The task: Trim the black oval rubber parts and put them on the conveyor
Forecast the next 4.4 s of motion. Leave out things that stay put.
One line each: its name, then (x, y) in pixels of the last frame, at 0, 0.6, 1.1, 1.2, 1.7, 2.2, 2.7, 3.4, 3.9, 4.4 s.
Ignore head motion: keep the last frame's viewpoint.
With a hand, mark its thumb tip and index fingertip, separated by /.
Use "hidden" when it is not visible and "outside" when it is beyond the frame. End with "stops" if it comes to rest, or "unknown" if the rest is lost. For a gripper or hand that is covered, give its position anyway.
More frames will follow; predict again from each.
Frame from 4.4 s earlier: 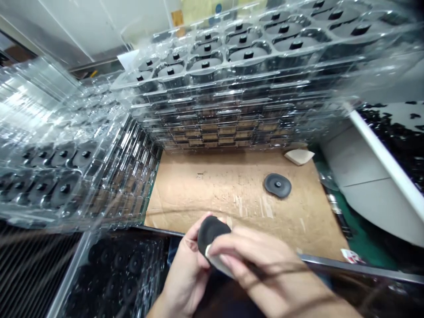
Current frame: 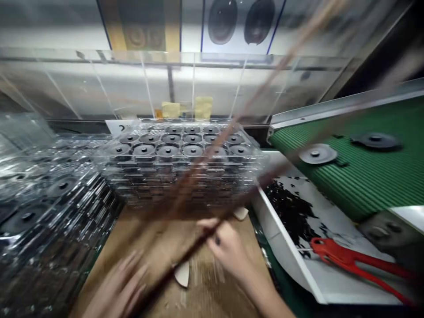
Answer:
black oval rubber part: (317, 154) (307, 165) outside (186, 317) (131, 289) (140, 279) stops
cream triangular sponge: (182, 273) (182, 273) (182, 273) (182, 273) (180, 273) (170, 278) (149, 286) (159, 266) (148, 283) (186, 304)
right hand: (203, 230)/(203, 224) (291, 169)/(295, 151) unknown

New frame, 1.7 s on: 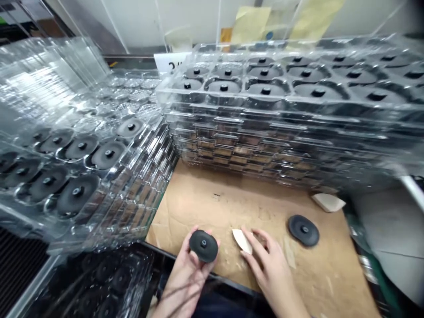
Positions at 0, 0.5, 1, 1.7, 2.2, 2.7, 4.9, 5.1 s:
black oval rubber part: (203, 246) (206, 235) (207, 238) (207, 237) (207, 237) (208, 237) hidden outside
cream triangular sponge: (242, 240) (234, 243) (216, 244) (224, 229) (214, 241) (261, 278) outside (293, 307)
left hand: (192, 248)/(197, 229) (203, 240)/(198, 222) (208, 242)/(199, 224) (207, 241)/(199, 223) (209, 242)/(199, 222) (203, 239)/(199, 220) unknown
right hand: (247, 250)/(244, 231) (239, 246)/(230, 239) (220, 238)/(212, 237) (223, 230)/(215, 231) (219, 234)/(211, 232) (256, 267)/(249, 264) outside outside

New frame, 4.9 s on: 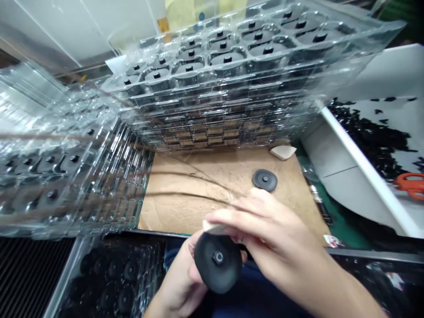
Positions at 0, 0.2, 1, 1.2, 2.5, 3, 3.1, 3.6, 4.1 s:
black oval rubber part: hidden (212, 278) (197, 215) (202, 218) (201, 240) (207, 246) (209, 256) (196, 232) (202, 228)
cream triangular sponge: (216, 228) (221, 220) (232, 204) (194, 227) (234, 249) (216, 233) (221, 237) (245, 261) (214, 233)
right hand: (223, 241)/(199, 243) (215, 238)/(193, 247) (230, 205)/(225, 197) (205, 223)/(188, 214) (235, 230)/(225, 224) (224, 230)/(201, 234) (222, 230)/(200, 229) (246, 247)/(232, 241) (227, 237)/(210, 229)

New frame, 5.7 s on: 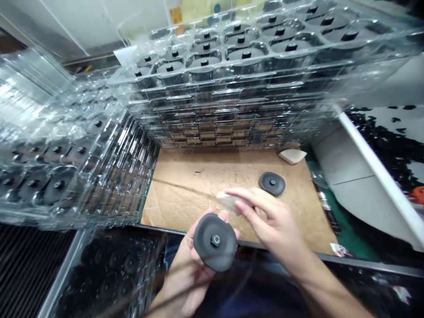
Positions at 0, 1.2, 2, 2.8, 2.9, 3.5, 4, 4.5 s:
black oval rubber part: (215, 242) (233, 292) (214, 233) (204, 240) (198, 241) (216, 251) (222, 241) (210, 187)
cream triangular sponge: (230, 202) hidden (215, 255) (219, 209) stops
left hand: (213, 245)/(212, 214) (222, 242)/(227, 228) (219, 233)/(217, 218) (181, 241)/(205, 214) (176, 246)/(197, 211) (230, 296)/(187, 214) (206, 234)/(213, 251) (194, 186)/(194, 203)
right hand: (240, 209)/(225, 201) (239, 246)/(212, 246) (216, 243)/(198, 240) (219, 208)/(210, 201) (221, 211)/(213, 201) (245, 260)/(236, 245) (228, 217)/(224, 218) (205, 179)/(203, 176)

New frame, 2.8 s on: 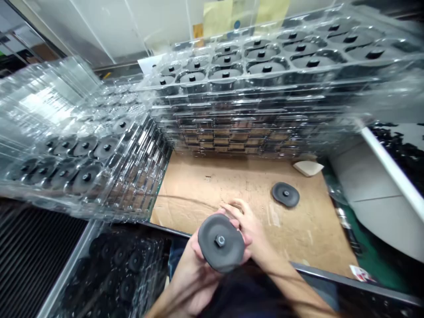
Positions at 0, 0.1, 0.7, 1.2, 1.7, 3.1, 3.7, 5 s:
black oval rubber part: (221, 242) (215, 243) (230, 256) (234, 247) (225, 192) hidden hidden hidden
black oval rubber part: hidden hidden hidden hidden hidden hidden outside (251, 254)
left hand: (200, 241)/(222, 218) (194, 245)/(213, 214) (243, 303)/(205, 215) (219, 239)/(224, 257) (211, 190)/(209, 207) (192, 45)/(192, 32) (194, 201)/(199, 191) (243, 263)/(253, 241)
right hand: (230, 215)/(221, 207) (232, 217)/(224, 207) (259, 269)/(250, 252) (240, 224)/(237, 225) (217, 184)/(214, 181) (218, 183)/(218, 187) (219, 183)/(217, 179) (253, 265)/(228, 236)

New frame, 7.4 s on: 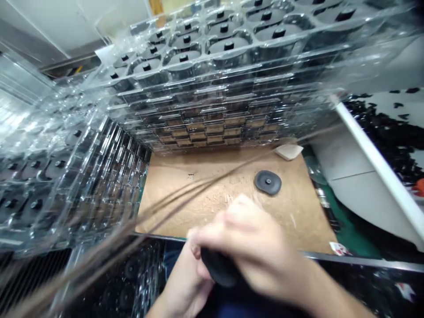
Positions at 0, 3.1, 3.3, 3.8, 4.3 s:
black oval rubber part: (220, 263) hidden (205, 244) (200, 243) (218, 257)
right hand: (216, 233)/(201, 235) (210, 253)/(192, 257) (227, 226)/(218, 224) (198, 269)/(178, 258) (241, 264)/(213, 250)

